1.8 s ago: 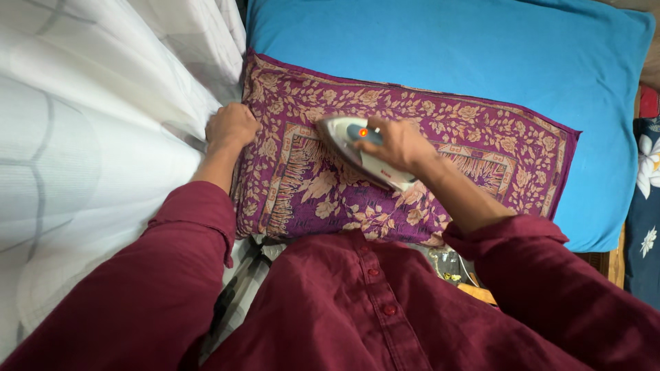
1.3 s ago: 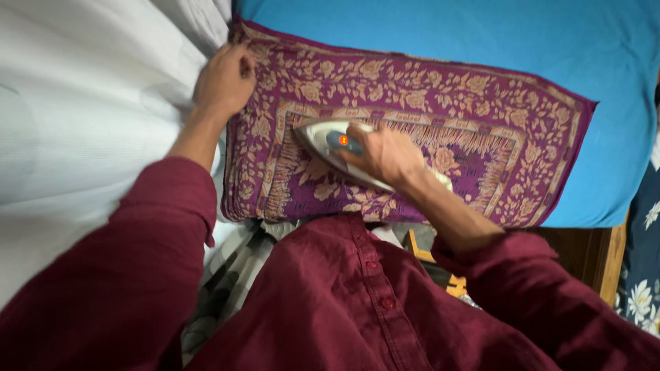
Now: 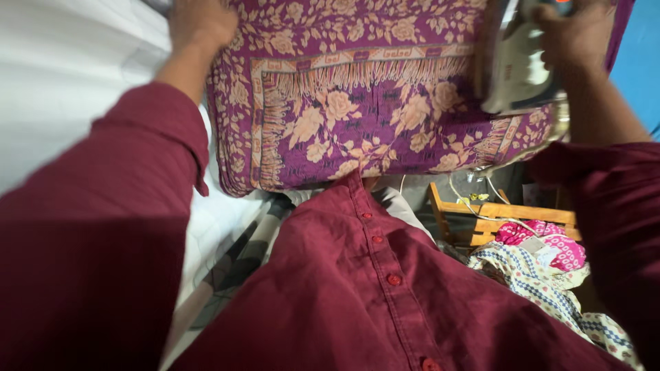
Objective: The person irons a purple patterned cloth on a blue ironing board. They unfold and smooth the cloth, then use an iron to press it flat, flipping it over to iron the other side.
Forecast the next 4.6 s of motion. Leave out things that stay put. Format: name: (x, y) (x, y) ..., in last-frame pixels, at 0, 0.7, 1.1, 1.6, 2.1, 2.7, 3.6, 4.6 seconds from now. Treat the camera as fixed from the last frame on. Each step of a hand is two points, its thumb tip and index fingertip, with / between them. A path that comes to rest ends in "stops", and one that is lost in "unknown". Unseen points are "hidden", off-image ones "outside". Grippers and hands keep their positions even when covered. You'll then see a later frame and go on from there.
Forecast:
white and blue-grey clothes iron: (521, 57) (451, 106) (368, 125) (464, 96) (466, 88) (403, 91) (380, 90) (360, 103)
purple floral patterned cloth: (387, 88) (387, 88) (382, 82) (369, 80) (364, 77) (364, 77) (364, 77) (386, 88)
left hand: (230, 12)/outside (246, 136)/(220, 116) (219, 136)/(210, 140) (190, 135)/(185, 136) (345, 146)/(351, 113) (312, 124)/(318, 98) (304, 140)/(264, 73) (215, 131)/(209, 123)
right hand: (538, 14)/(551, 9) (442, 88)/(455, 85) (356, 125)/(370, 106) (459, 81)/(481, 60) (462, 70)/(478, 56) (398, 91)/(417, 71) (367, 84)/(378, 62) (348, 101)/(361, 74)

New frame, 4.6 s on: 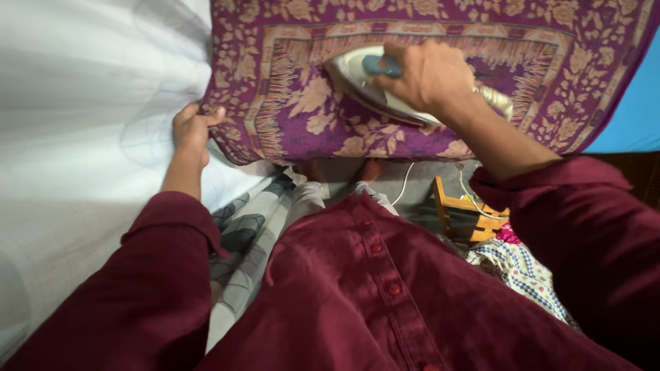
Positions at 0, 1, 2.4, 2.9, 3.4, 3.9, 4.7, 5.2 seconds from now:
white and blue-grey clothes iron: (382, 85) (323, 106) (457, 134) outside outside outside outside outside
purple floral patterned cloth: (407, 67) (412, 76) (437, 83) (421, 72) stops
left hand: (225, 111)/(218, 102) (233, 65)/(233, 65) (220, 31)/(209, 14) (407, 126)/(423, 86) (433, 137)/(430, 98) (418, 127)/(409, 96) (308, 98)/(274, 80) (270, 99)/(254, 97)
right hand: (369, 82)/(384, 52) (317, 109)/(334, 81) (431, 132)/(451, 113) outside outside outside outside (610, 107)/(617, 117)

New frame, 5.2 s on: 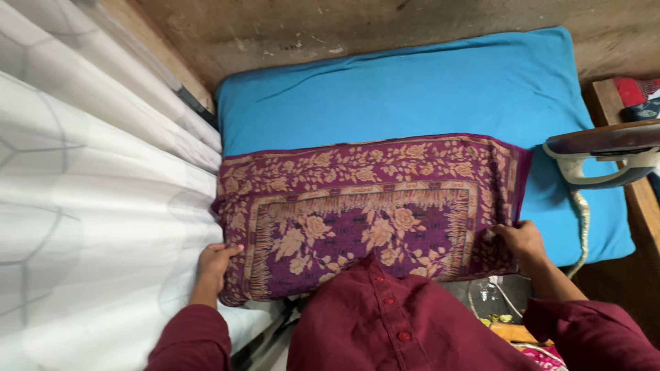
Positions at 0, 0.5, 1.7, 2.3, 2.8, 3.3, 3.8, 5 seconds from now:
purple floral patterned cloth: (366, 214) (359, 217) (406, 234) (386, 174) (380, 160) (374, 182) stops
left hand: (241, 247)/(229, 247) (218, 248)/(222, 254) (270, 264)/(276, 246) (249, 109)/(244, 103) (238, 54)/(222, 38) (283, 157)/(246, 147) (263, 232)/(248, 232) (232, 263)/(219, 249)
right hand: (493, 228)/(505, 233) (472, 230)/(472, 229) (527, 232)/(527, 240) (524, 76)/(528, 66) (510, 41)/(516, 32) (465, 137)/(485, 123) (500, 208)/(501, 214) (524, 229)/(528, 235)

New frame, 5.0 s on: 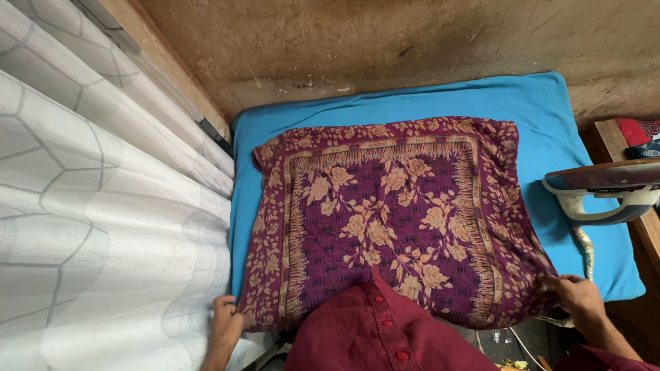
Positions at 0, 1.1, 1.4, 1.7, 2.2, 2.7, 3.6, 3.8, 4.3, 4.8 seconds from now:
purple floral patterned cloth: (387, 222) (387, 218) (388, 212) (394, 213) (400, 214) (402, 209) (411, 213) (411, 212) (406, 218) (409, 218)
left hand: (244, 313)/(231, 298) (274, 252)/(265, 230) (281, 248)/(261, 222) (289, 243)/(267, 222) (280, 226)/(268, 220) (289, 176)/(274, 157) (277, 137)/(268, 136) (268, 140)/(262, 132) (259, 115)/(248, 94) (302, 160)/(304, 131)
right hand: (542, 277)/(548, 284) (506, 238)/(516, 219) (507, 227)/(518, 207) (515, 199)/(526, 171) (517, 181)/(520, 179) (507, 180)/(518, 171) (532, 141)/(534, 138) (539, 135)/(549, 126) (543, 126)/(561, 116) (513, 148)/(501, 115)

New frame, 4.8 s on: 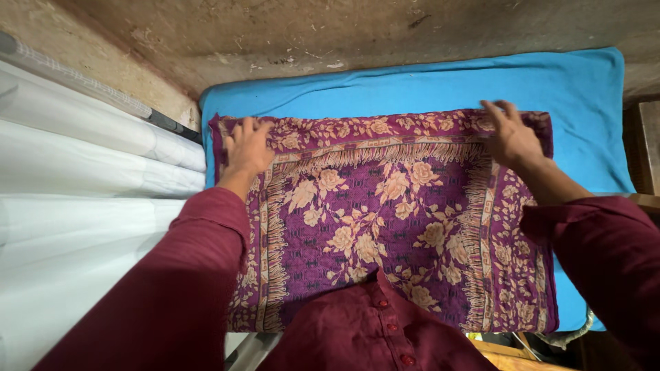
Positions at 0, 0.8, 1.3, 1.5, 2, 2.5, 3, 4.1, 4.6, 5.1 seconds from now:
white and blue-grey clothes iron: (641, 202) (641, 202) (641, 202) (641, 202) (641, 202) (641, 202) (641, 202) (641, 202) (641, 202) (605, 199)
purple floral patterned cloth: (384, 218) (384, 220) (379, 213) (371, 211) (371, 211) (368, 206) (370, 207) (380, 212) stops
left hand: (269, 156)/(271, 124) (272, 140)/(272, 125) (244, 112)/(243, 108) (244, 105)/(234, 93) (298, 258)/(277, 233) (231, 281)/(205, 275) (231, 297)/(215, 298) (318, 325)/(321, 291) (337, 321)/(339, 304) (369, 314)/(388, 291)
right hand: (503, 143)/(491, 105) (488, 131)/(491, 111) (490, 108)/(504, 101) (510, 98)/(526, 83) (438, 243)/(444, 213) (490, 271)/(518, 251) (531, 279)/(549, 281) (456, 302)/(459, 263) (602, 238)/(646, 238) (589, 212)/(595, 196)

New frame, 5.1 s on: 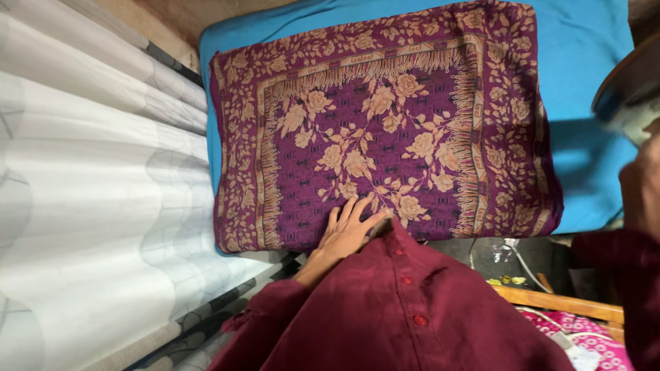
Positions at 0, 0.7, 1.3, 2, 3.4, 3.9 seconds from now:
white and blue-grey clothes iron: (634, 93) (458, 185) (458, 185) (458, 185) (496, 142) (520, 118)
purple floral patterned cloth: (379, 134) (379, 134) (383, 132) (386, 131) (363, 141) (363, 141)
left hand: (367, 235)/(386, 211) (328, 236)/(330, 202) (323, 227)/(321, 202) (324, 224)/(322, 204) (308, 231)/(292, 198) (291, 223)/(279, 197)
right hand: (613, 114)/(623, 94) (467, 151)/(471, 149) (532, 72)/(542, 76) (529, 61)/(540, 48) (508, 133)/(531, 124) (526, 99)/(548, 108)

